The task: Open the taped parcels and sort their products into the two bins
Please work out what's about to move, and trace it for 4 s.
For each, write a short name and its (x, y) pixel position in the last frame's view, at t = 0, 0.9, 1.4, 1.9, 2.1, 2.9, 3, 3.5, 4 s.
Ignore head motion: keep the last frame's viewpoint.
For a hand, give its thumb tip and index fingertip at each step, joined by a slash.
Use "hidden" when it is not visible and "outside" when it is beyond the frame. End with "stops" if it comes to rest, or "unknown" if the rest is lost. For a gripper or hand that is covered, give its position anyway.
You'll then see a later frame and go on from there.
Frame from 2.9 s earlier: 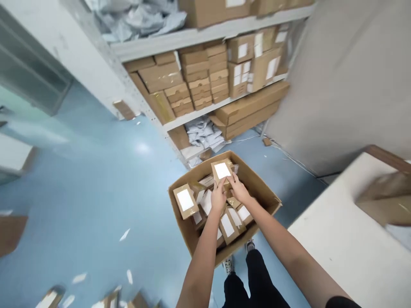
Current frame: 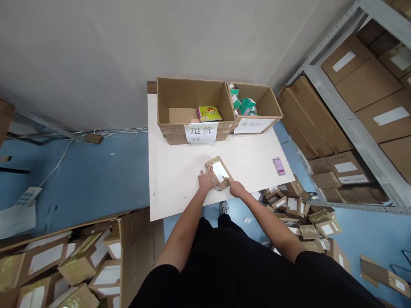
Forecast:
small taped cardboard parcel: (220, 172) (227, 170) (226, 173) (226, 169) (226, 170) (227, 170) (228, 170) (230, 169) (223, 173)
black and yellow utility knife: (228, 181) (244, 169) (250, 173) (248, 172) (248, 172) (253, 174) (246, 172) (241, 155) (239, 155)
left hand: (220, 184)/(213, 166) (233, 178)/(219, 168) (234, 177)/(219, 172) (233, 176)/(230, 165) (233, 176)/(230, 165) (234, 172)/(229, 164) (231, 170)/(227, 162) (225, 176)/(228, 167) (231, 180)/(225, 170)
right hand: (230, 189)/(225, 177) (246, 174)/(243, 165) (251, 176)/(248, 169) (250, 175)/(247, 169) (249, 174)/(246, 169) (252, 176)/(251, 171) (244, 175)/(247, 169) (234, 161)/(241, 153) (237, 160)/(241, 152)

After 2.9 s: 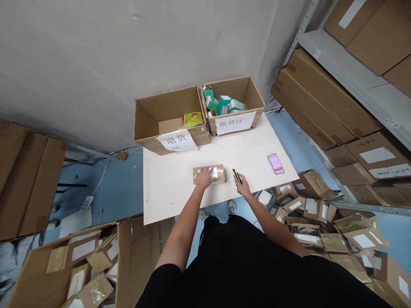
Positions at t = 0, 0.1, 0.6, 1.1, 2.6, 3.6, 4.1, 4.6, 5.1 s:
small taped cardboard parcel: (209, 175) (209, 175) (212, 174) (207, 177) (206, 176) (164, 181) (168, 180) (175, 179) (176, 177)
black and yellow utility knife: (237, 177) (230, 175) (223, 157) (221, 158) (219, 163) (175, 180) (171, 170) (171, 173) (187, 181)
left hand: (216, 177)/(212, 168) (212, 174)/(209, 166) (206, 182)/(210, 172) (215, 184)/(210, 174) (208, 186)/(198, 177) (160, 189)/(157, 179) (169, 193)/(169, 176) (178, 189)/(174, 177) (177, 187)/(173, 177)
right hand: (234, 179)/(236, 174) (226, 179)/(232, 172) (215, 165)/(224, 155) (218, 163)/(224, 154) (215, 166)/(219, 167) (170, 175)/(172, 179) (169, 172)/(172, 174) (169, 179)/(168, 171) (187, 185)/(185, 178)

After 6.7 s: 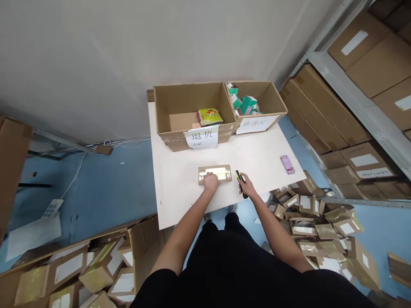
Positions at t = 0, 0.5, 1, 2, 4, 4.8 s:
small taped cardboard parcel: (215, 175) (213, 174) (214, 175) (223, 170) (226, 175) (229, 176)
black and yellow utility knife: (241, 183) (236, 180) (242, 184) (240, 160) (258, 171) (258, 171)
left hand: (220, 182)/(216, 178) (217, 182)/(215, 172) (218, 180)/(215, 170) (226, 181)/(224, 167) (225, 175)/(218, 181) (223, 186)/(226, 181)
right hand: (240, 180)/(240, 173) (233, 176)/(232, 171) (240, 179)/(240, 175) (231, 168)/(241, 157) (230, 168)/(234, 161) (240, 173)/(241, 166)

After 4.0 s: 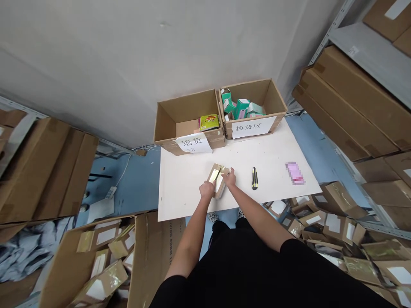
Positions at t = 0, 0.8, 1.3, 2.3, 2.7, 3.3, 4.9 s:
small taped cardboard parcel: (217, 181) (219, 182) (217, 184) (199, 191) (197, 187) (198, 186) (195, 179)
green and white product carton: hidden (218, 182) (216, 185) (197, 189) (195, 188) (194, 188) (188, 183)
left hand: (215, 181)/(209, 185) (211, 191)/(215, 187) (214, 201)/(219, 199) (195, 206)/(201, 208) (195, 203)/(200, 203) (194, 202)/(202, 199) (194, 194)/(198, 196)
right hand: (223, 174)/(229, 166) (230, 179)/(234, 172) (222, 184)/(219, 181) (201, 202)/(194, 187) (203, 196)/(200, 189) (203, 190)/(199, 184) (194, 196)/(195, 182)

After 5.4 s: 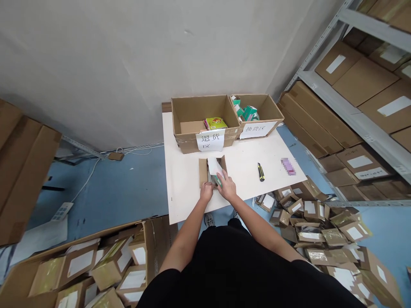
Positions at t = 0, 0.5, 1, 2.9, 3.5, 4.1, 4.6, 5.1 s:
small taped cardboard parcel: (213, 173) (210, 173) (203, 176) stops
green and white product carton: (216, 172) (215, 176) (222, 171) (243, 168) (245, 169) (248, 167) stops
pale blue tumbler with metal rim: hidden hidden hidden (241, 167) (243, 170) (256, 154) (260, 149) (269, 149)
left hand: (213, 187)/(216, 189) (211, 187)/(214, 188) (213, 173)/(220, 168) (247, 172)/(238, 162) (247, 176)/(240, 168) (251, 177)/(239, 158) (265, 152)/(259, 133) (275, 146)/(262, 124)
right hand: (220, 185)/(218, 174) (221, 188)/(219, 174) (226, 184)/(223, 172) (245, 174)/(242, 164) (245, 173)/(244, 167) (259, 155)/(261, 147) (262, 155)/(268, 137) (262, 158)/(274, 138)

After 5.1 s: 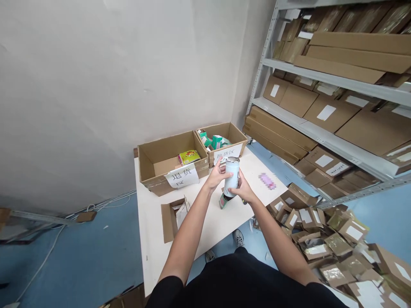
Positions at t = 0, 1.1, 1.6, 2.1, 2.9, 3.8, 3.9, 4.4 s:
green and white product carton: (225, 198) (226, 202) (222, 203) (223, 200) (221, 194) (229, 140) stops
pale blue tumbler with metal rim: (231, 176) (227, 188) (223, 193) (224, 196) hidden hidden hidden hidden
left hand: (234, 173)/(221, 154) (230, 186)/(220, 178) (227, 195)/(220, 186) (221, 194)/(218, 191) (223, 191)/(219, 186) (232, 127)/(225, 119) (230, 129)/(223, 120) (197, 181)/(193, 173)
right hand: (225, 188)/(235, 165) (231, 197)/(227, 197) (228, 202)/(224, 195) (229, 208)/(227, 196) (223, 190)/(223, 185) (235, 123)/(239, 115) (237, 124)/(242, 117) (210, 170)/(207, 159)

